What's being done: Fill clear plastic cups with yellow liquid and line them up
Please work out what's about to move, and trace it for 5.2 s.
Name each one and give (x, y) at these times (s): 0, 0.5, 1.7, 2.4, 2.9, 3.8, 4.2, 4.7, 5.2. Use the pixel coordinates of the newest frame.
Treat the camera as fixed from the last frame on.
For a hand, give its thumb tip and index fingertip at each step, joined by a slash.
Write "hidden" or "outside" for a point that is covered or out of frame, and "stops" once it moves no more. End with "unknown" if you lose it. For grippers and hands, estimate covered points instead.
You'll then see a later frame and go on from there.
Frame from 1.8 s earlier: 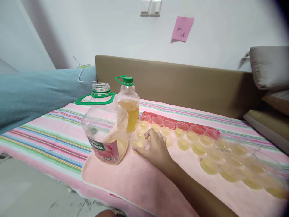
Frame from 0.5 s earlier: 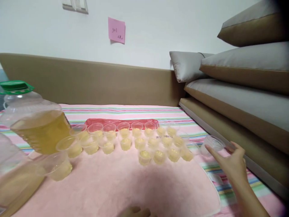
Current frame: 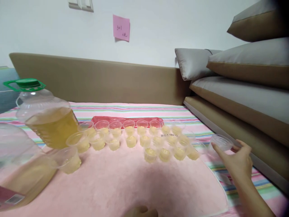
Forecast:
stack of clear plastic cups: (219, 146) hidden (140, 182) (141, 181) (141, 182) (139, 182) (138, 182) (101, 166) (103, 175)
clear plastic cup: hidden hidden hidden hidden hidden (156, 172) (164, 169) (132, 178) (126, 176)

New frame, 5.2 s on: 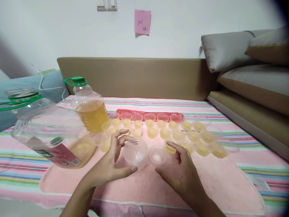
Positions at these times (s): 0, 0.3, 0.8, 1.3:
stack of clear plastic cups: (135, 153) (146, 171) (150, 176) (150, 174)
left hand: (137, 167)/(128, 134) (141, 195)/(140, 146) (146, 202)/(145, 148) (146, 197)/(144, 147)
right hand: (159, 165)/(170, 144) (155, 192)/(166, 153) (157, 192)/(162, 154) (158, 191)/(163, 154)

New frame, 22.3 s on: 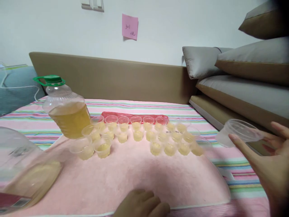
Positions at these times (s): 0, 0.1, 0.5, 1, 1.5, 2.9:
stack of clear plastic cups: hidden hidden (146, 168) (147, 174) (148, 176) (227, 146)

